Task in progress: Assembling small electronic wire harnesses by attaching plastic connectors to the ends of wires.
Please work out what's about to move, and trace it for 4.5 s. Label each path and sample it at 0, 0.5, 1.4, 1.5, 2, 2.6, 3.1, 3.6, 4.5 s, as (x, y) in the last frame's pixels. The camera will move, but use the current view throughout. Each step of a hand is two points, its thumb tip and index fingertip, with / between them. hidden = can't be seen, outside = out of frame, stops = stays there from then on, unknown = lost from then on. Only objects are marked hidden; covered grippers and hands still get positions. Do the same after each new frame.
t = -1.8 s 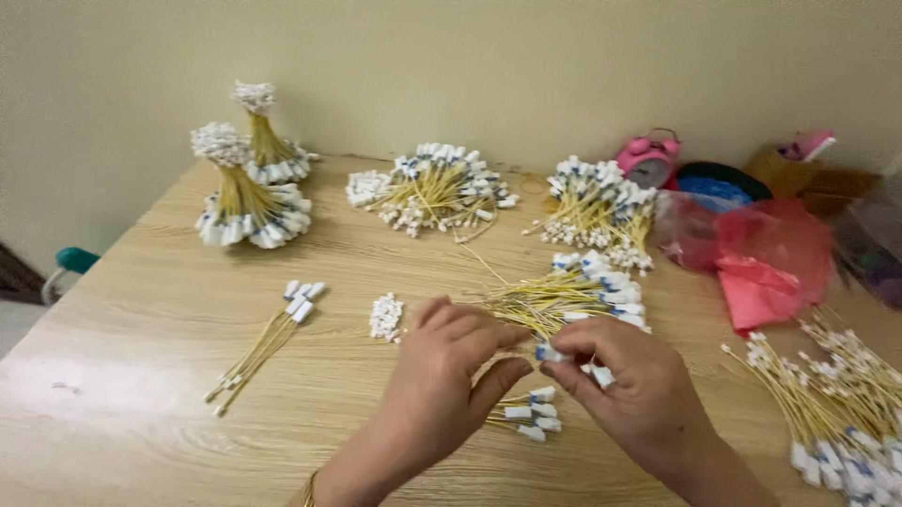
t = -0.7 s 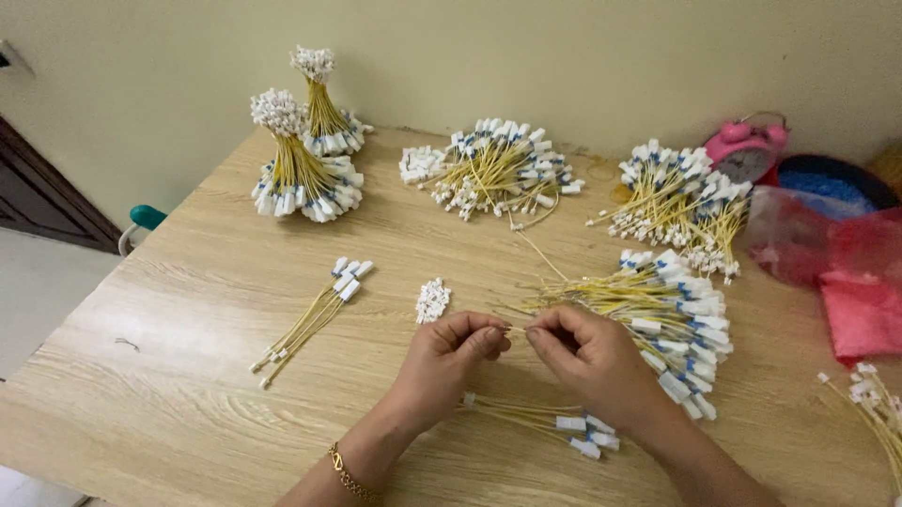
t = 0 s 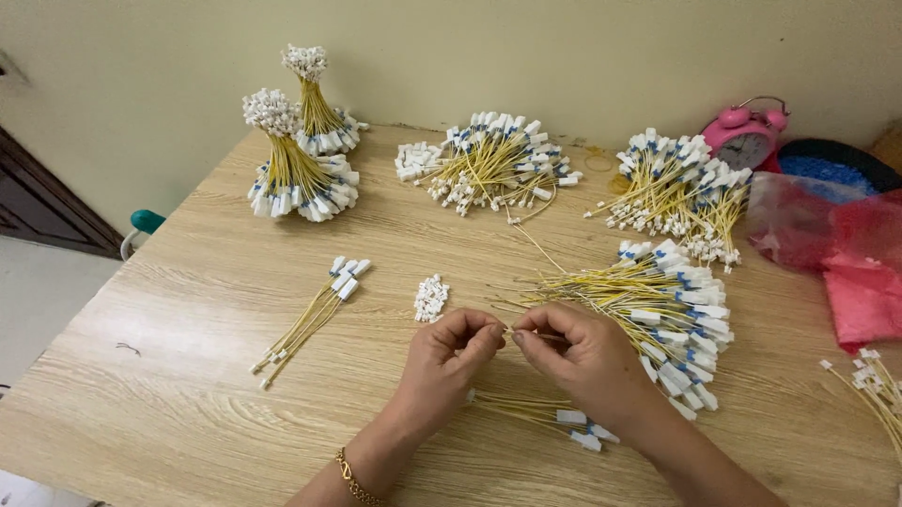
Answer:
small white plastic connector: hidden hidden hidden hidden hidden (484, 329) (499, 338) (502, 339) (504, 343)
left hand: (494, 330)/(501, 332) (493, 331)/(501, 328) (455, 308)/(463, 298) (413, 297)/(411, 281) (444, 327)/(439, 325) (481, 331)/(488, 321) (487, 339)/(497, 327) (487, 339)/(496, 331) (492, 344)/(503, 337)

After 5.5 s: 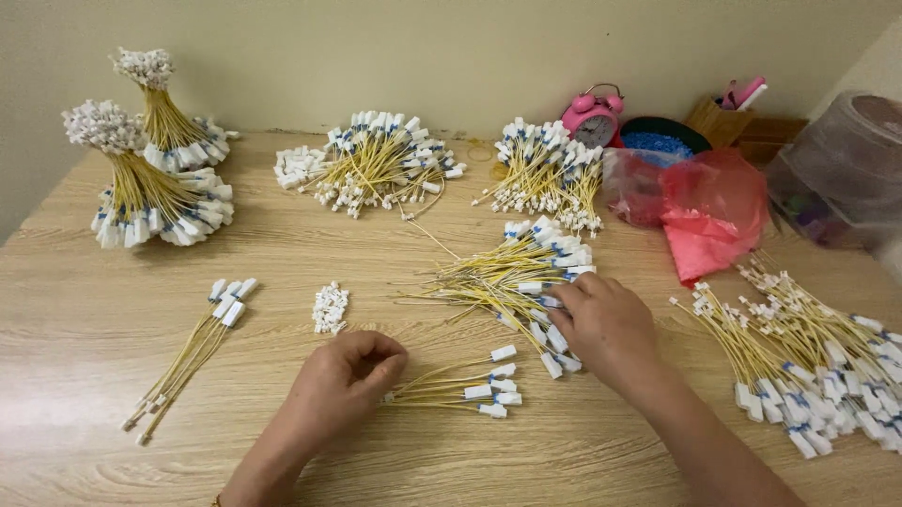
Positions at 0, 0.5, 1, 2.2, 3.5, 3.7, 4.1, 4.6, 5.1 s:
yellow wire harness with white and blue plug: hidden (562, 258) (473, 281) (414, 308) (411, 313) (413, 314) (414, 315) (424, 316) (422, 317)
left hand: (400, 364)/(401, 359) (423, 401)/(421, 375) (437, 313)/(420, 265) (392, 322)/(399, 310) (394, 320)/(398, 314) (393, 321)/(402, 317) (388, 318)/(396, 319) (325, 335)/(322, 325) (348, 332)/(345, 330)
right hand: (551, 314)/(553, 294) (587, 260)/(597, 243) (500, 292)/(502, 273) (420, 313)/(423, 311) (417, 320)/(420, 322) (417, 319)/(420, 327) (414, 323)/(417, 326) (420, 323)/(428, 330) (413, 326)/(420, 333)

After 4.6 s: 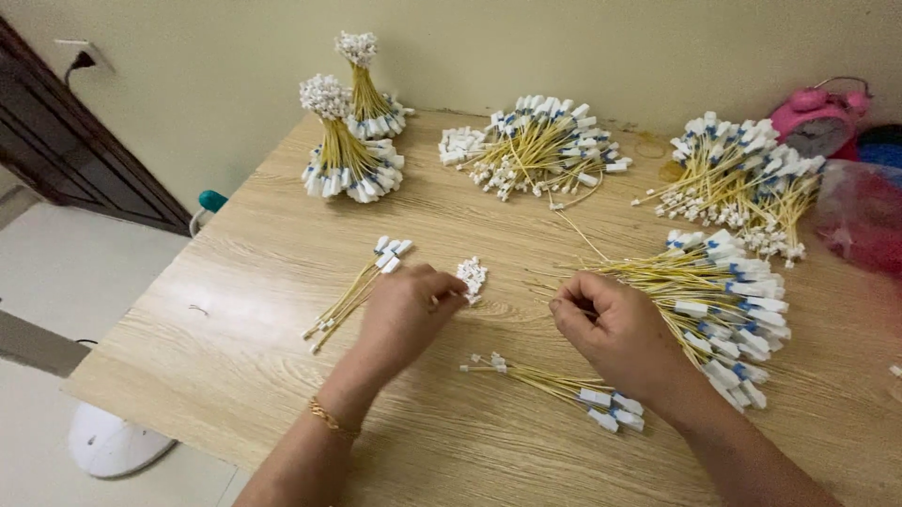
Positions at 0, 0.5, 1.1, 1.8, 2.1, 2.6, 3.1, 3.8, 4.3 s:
left hand: (464, 300)/(462, 290) (480, 303)/(477, 301) (499, 293)/(499, 293) (516, 297)/(530, 294) (520, 301)/(532, 296) (526, 304)/(536, 307) (527, 305)/(537, 315) (516, 301)/(529, 299) (519, 305)/(531, 301)

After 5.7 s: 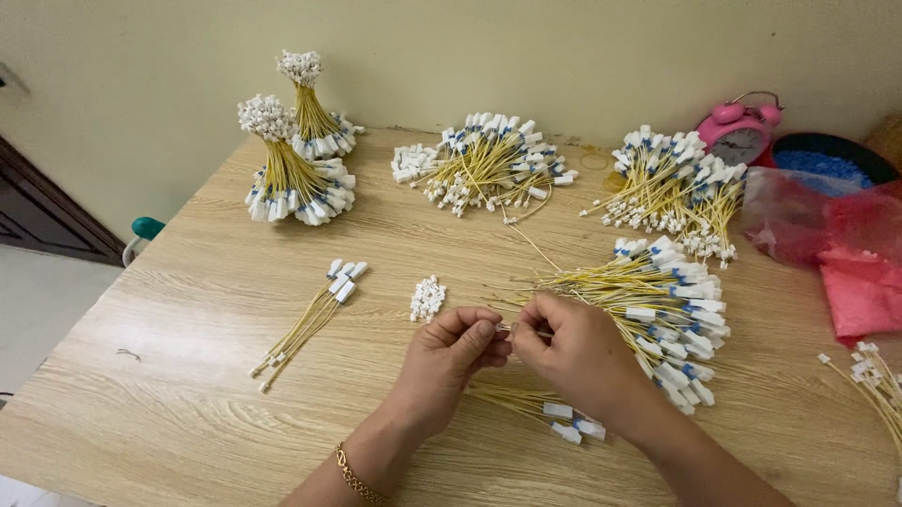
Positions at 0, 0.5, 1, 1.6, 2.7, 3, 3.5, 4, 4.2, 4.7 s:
yellow wire harness with white and blue plug: (527, 330) (524, 330) (522, 331) (526, 324) (542, 372) stops
yellow wire harness with white and blue plug: hidden hidden hidden hidden (635, 337) (637, 337) (608, 299) (544, 280) (516, 290) (506, 283)
small white plastic connector: (502, 327) (503, 329) (503, 328) (505, 323) hidden hidden hidden (479, 365) stops
left hand: (485, 324)/(497, 321) (486, 323)/(499, 322) (489, 325)/(500, 324) (491, 322)/(502, 314) (486, 364)/(487, 358) (506, 381)/(511, 348) (594, 323)/(590, 268) (493, 294)/(497, 302) (492, 292)/(497, 300) (472, 281)/(485, 289)
right hand: (518, 332)/(529, 336) (516, 331)/(524, 336) (511, 333)/(515, 344) (520, 325)/(526, 333) (660, 398)/(674, 368) (667, 383)/(684, 371) (643, 307)/(645, 287) (608, 274)/(607, 276) (522, 284)/(525, 263) (521, 287)/(521, 285)

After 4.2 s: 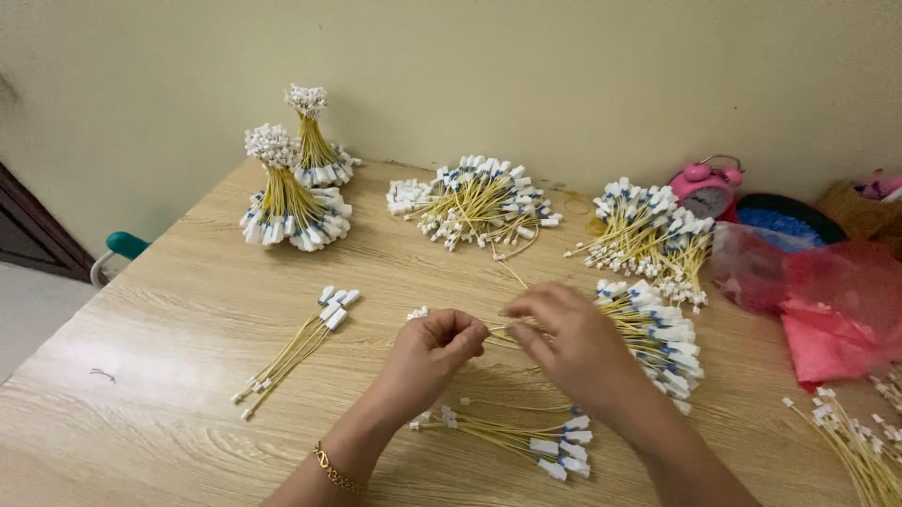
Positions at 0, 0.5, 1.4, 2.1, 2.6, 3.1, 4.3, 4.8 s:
left hand: (481, 331)/(485, 338) (462, 319)/(474, 327) (459, 320)/(470, 331) (466, 322)/(473, 331) (474, 329)/(485, 324) (477, 331)/(485, 326) (466, 337)/(474, 342) (443, 328)/(455, 329)
right hand: (511, 325)/(514, 304) (510, 327)/(509, 325) (498, 338)/(509, 337) (497, 336)/(499, 339) (507, 332)/(505, 339) (508, 336)/(508, 346) (498, 343)/(499, 351) (491, 349)/(496, 356)

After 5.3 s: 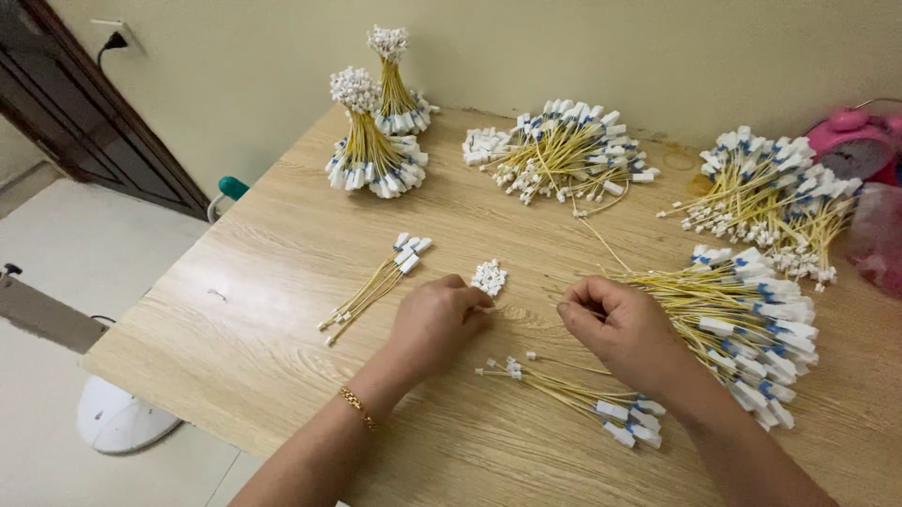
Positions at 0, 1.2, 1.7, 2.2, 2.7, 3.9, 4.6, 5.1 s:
yellow wire harness with white and blue plug: (572, 303) (576, 304) (579, 308) (578, 306) (576, 304) (605, 367) (605, 367) hidden
yellow wire harness with white and blue plug: hidden hidden hidden hidden hidden (701, 366) (780, 311) (574, 301)
left hand: (487, 318)/(485, 307) (538, 299)/(552, 294) (543, 306)/(555, 300) (544, 306)/(555, 302) (544, 303)/(554, 298) (578, 397)/(576, 357) (550, 290)/(541, 264) (563, 307)/(561, 302)
right hand: (563, 310)/(566, 318) (575, 309)/(574, 317) (575, 313)/(580, 319) (566, 304)/(571, 314) (564, 308)/(565, 317) (743, 432)/(754, 407) (824, 337)/(851, 303) (594, 323)/(594, 306)

